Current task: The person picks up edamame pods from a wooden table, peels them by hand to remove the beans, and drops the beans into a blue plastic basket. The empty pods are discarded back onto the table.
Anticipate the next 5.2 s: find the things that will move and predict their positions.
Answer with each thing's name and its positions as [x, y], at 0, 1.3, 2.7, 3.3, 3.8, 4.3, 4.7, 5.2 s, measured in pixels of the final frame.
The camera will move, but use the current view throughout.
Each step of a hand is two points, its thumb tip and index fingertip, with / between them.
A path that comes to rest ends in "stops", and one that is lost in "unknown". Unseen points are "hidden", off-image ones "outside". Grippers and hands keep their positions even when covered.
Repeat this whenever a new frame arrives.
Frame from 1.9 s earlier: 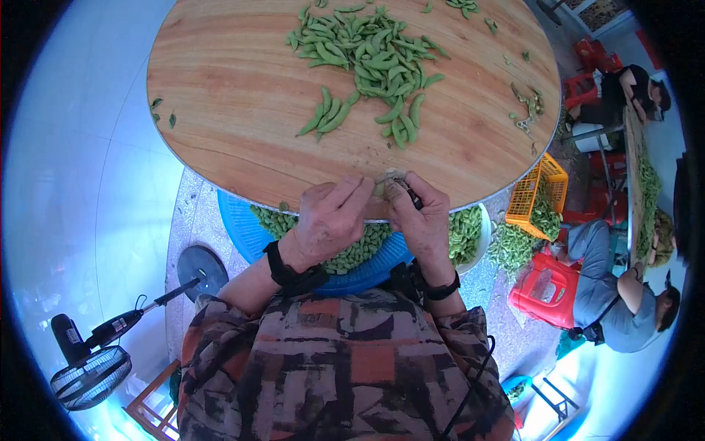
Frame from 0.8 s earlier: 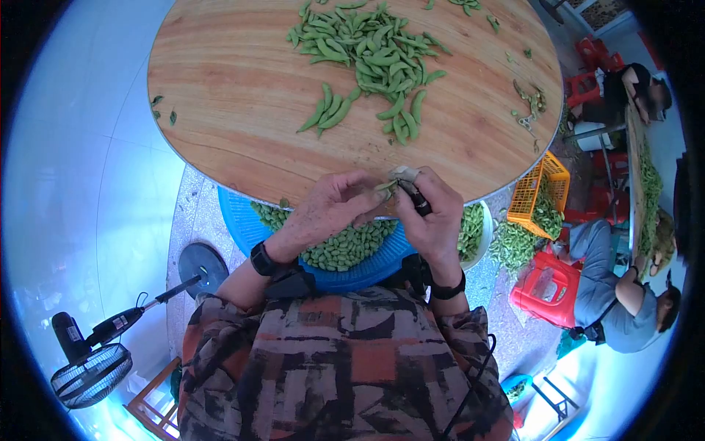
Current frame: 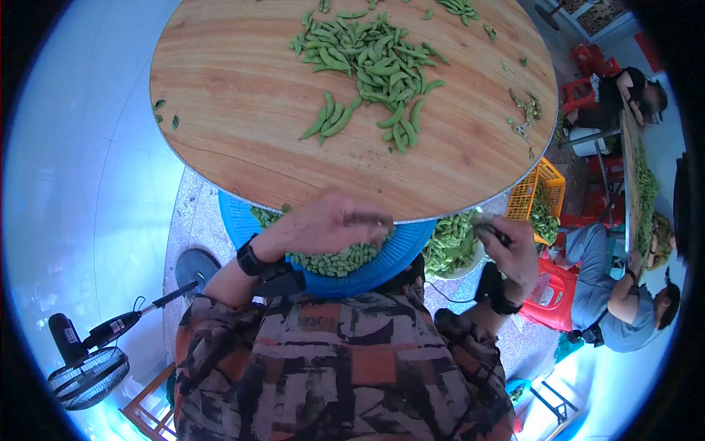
small black-handled knife: [497, 234] [436, 177] [427, 192] [434, 200] [491, 224] [426, 181] [426, 191] [435, 196]
green edamame pod: [399, 137] [411, 170] [399, 195] [402, 194] hidden hidden hidden hidden
curved green edamame pod: [393, 117] [393, 117] [393, 117] [393, 117] [386, 124] [400, 158] [404, 184] [414, 179]
left hand: [372, 235]/[387, 228] [398, 183]/[398, 171] [389, 195]/[394, 197] [375, 204]/[384, 198] [362, 129]/[370, 122] [384, 176]/[383, 168] [384, 184]/[387, 179] [403, 197]/[397, 171]
right hand: [480, 235]/[477, 220] [415, 169]/[409, 155] [413, 194]/[399, 182] [420, 197]/[415, 187] [479, 219]/[473, 202] [407, 174]/[394, 168] [415, 185]/[400, 178] [420, 191]/[417, 185]

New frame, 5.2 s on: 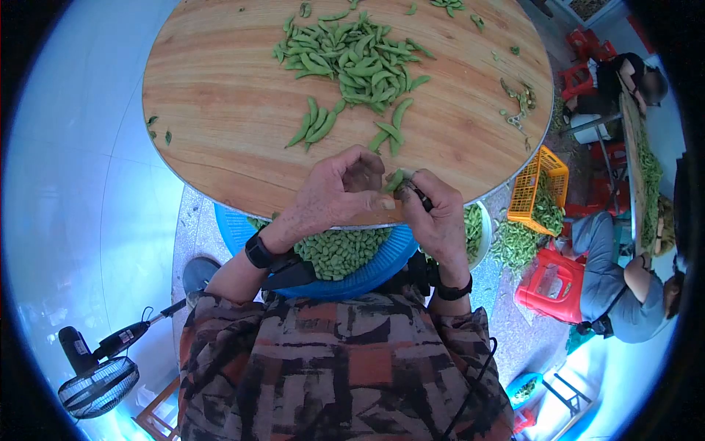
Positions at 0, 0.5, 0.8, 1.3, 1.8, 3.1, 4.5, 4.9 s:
small black-handled knife: [422, 197] [408, 201] [408, 202] [409, 203] [410, 195] [478, 228] [460, 225] [429, 185]
curved green edamame pod: [394, 182] [380, 183] [369, 172] [381, 176] [373, 177] hidden hidden hidden
green edamame pod: [390, 131] [390, 131] [390, 131] [390, 131] [390, 131] [390, 131] [395, 132] [396, 172]
left hand: [387, 200]/[381, 174] [372, 180]/[377, 177] [367, 173]/[384, 169] [370, 175]/[383, 167] [366, 184]/[379, 179] [251, 290]/[335, 219] [381, 139]/[389, 128] [378, 182]/[387, 177]
right hand: [405, 193]/[402, 187] [396, 193]/[392, 181] [380, 192]/[377, 174] [398, 185]/[397, 168] [388, 184]/[380, 177] [464, 224]/[457, 223] [440, 222]/[434, 209] [413, 177]/[403, 160]

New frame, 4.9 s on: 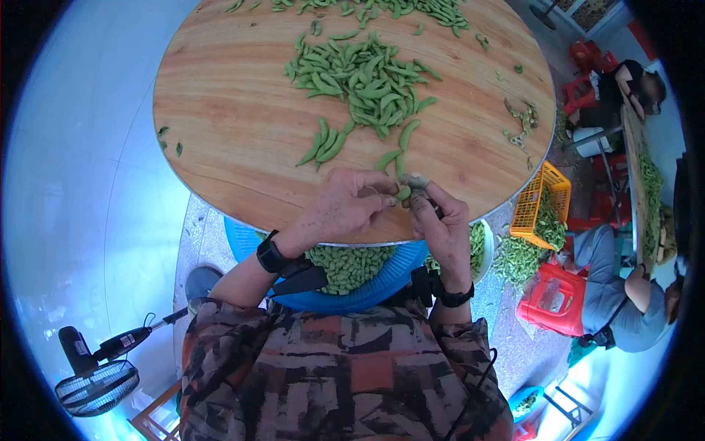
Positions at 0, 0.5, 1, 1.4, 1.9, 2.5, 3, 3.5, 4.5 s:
small black-handled knife: [434, 206] [419, 220] [413, 230] [397, 233] [497, 246] [431, 200] [409, 205] [400, 222] [486, 233]
green edamame pod: [403, 193] [386, 206] [384, 209] [372, 209] hidden hidden hidden hidden hidden
green edamame pod: [387, 160] [387, 160] [387, 160] [387, 160] [390, 157] [399, 173] [389, 189] [378, 201] hidden
long green edamame pod: [408, 133] [408, 133] [408, 133] [408, 133] [408, 133] [408, 133] [408, 133] [408, 133] [398, 149]
left hand: [386, 202]/[394, 198] [371, 214]/[376, 211] [379, 220]/[385, 218] [368, 208]/[383, 204] [381, 177]/[384, 163] [383, 181]/[383, 180] [369, 194]/[367, 189] [365, 220]/[372, 191] [386, 155]/[383, 144]
right hand: [419, 199]/[409, 182] [399, 218]/[388, 202] [395, 223]/[387, 209] [386, 216]/[381, 204] [484, 247]/[477, 237] [414, 193]/[403, 186] [393, 201]/[380, 193] [383, 223]/[383, 221] [471, 227]/[467, 216]

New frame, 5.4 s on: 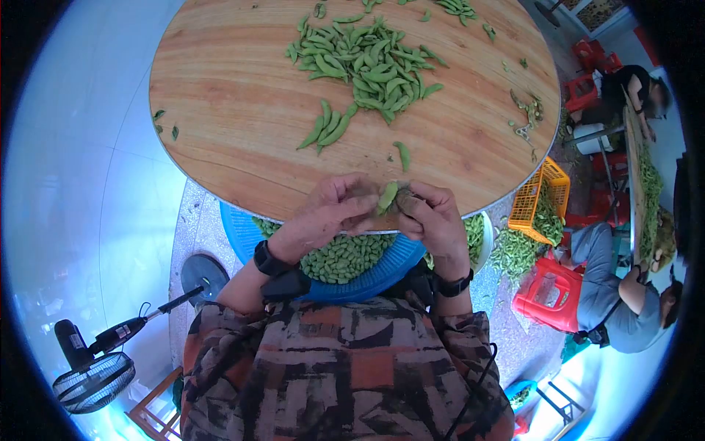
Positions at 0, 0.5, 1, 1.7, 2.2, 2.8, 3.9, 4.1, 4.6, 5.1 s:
small black-handled knife: [419, 198] [413, 205] [406, 218] [415, 215] [491, 257] [472, 205] [395, 227] [412, 226] [503, 234] [537, 232]
long green edamame pod: [388, 196] [387, 187] [377, 192] [372, 210] hidden hidden hidden hidden hidden hidden
short green edamame pod: [403, 155] [403, 155] [403, 155] [403, 155] [403, 155] [434, 171] [372, 200] [378, 213] [478, 221] [524, 214]
left hand: [377, 203]/[377, 200] [373, 186]/[388, 181] [370, 194]/[387, 188] [363, 203]/[382, 200] [364, 250]/[383, 243] [417, 172]/[421, 166] [365, 211]/[373, 187] [350, 239]/[365, 217] [368, 238]/[360, 170] [495, 205]/[499, 170]
right hand: [402, 201]/[390, 196] [395, 199]/[392, 191] [391, 205]/[393, 187] [395, 209]/[383, 205] [473, 259]/[462, 244] [459, 192]/[453, 177] [381, 214]/[376, 201] [394, 216]/[388, 204] [487, 228]/[481, 217] [526, 226]/[525, 209]

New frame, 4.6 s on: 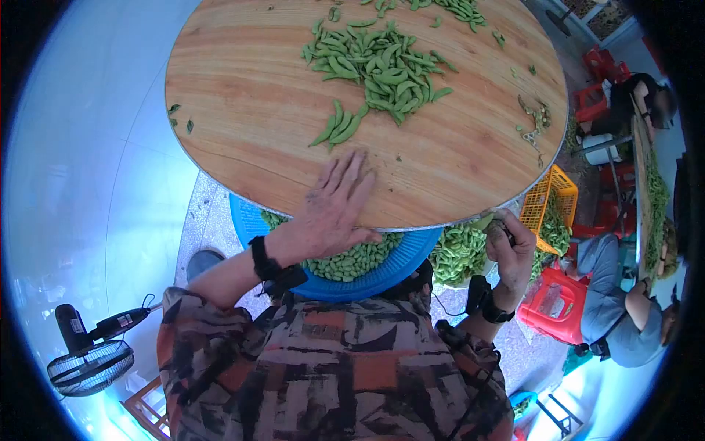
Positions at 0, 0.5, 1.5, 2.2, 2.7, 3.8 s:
small black-handled knife: [508, 235] [541, 235] [536, 202] [416, 198] [422, 202] [417, 206]
short green edamame pod: [483, 222] [529, 217] hidden hidden hidden hidden
slender green edamame pod: [325, 132] [325, 132] [324, 126] [383, 183] [385, 188] [389, 188]
left hand: [374, 235]/[369, 168] [500, 208]/[505, 173] [317, 135]/[314, 128] [373, 196]/[376, 181] [381, 205]/[381, 197] [377, 200]/[373, 192]
right hand: [492, 229]/[486, 218] [531, 229]/[530, 212] [537, 193]/[546, 183] [397, 195]/[388, 179] [401, 199]/[392, 186] [398, 202]/[386, 202]

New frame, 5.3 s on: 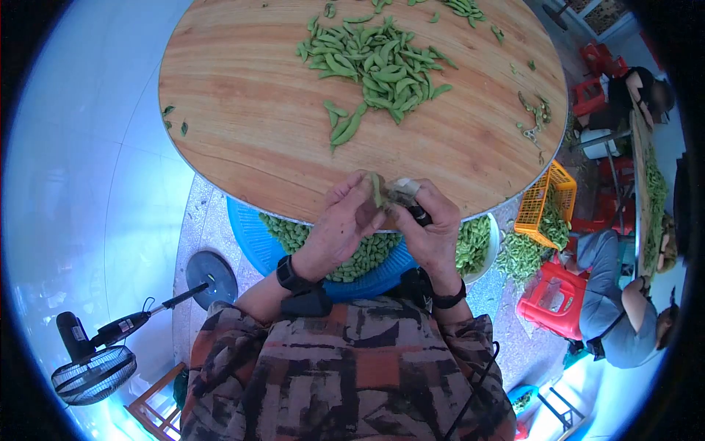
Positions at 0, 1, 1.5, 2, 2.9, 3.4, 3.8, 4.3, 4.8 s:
small black-handled knife: [419, 214] [510, 241] [449, 200] [425, 202] [425, 205] [422, 207] [425, 212] [424, 219] [434, 213]
green edamame pod: [340, 128] [340, 128] [389, 164] [398, 195] [389, 183] [392, 197] [395, 200] [395, 210] [396, 212]
left hand: [359, 180]/[376, 175] [358, 201]/[365, 190] [372, 173]/[370, 161] [382, 201]/[379, 200] [386, 180]/[394, 182] [382, 188]/[390, 184] [380, 206]/[386, 199] [386, 219]/[396, 214] [381, 226]/[393, 219]
right hand: [393, 206]/[394, 185] [493, 241]/[492, 231] [431, 192]/[421, 177] [410, 197]/[396, 193] [401, 200]/[404, 180] [402, 196]/[399, 178] [408, 203]/[408, 180] [404, 213]/[400, 189] [412, 212]/[408, 187]

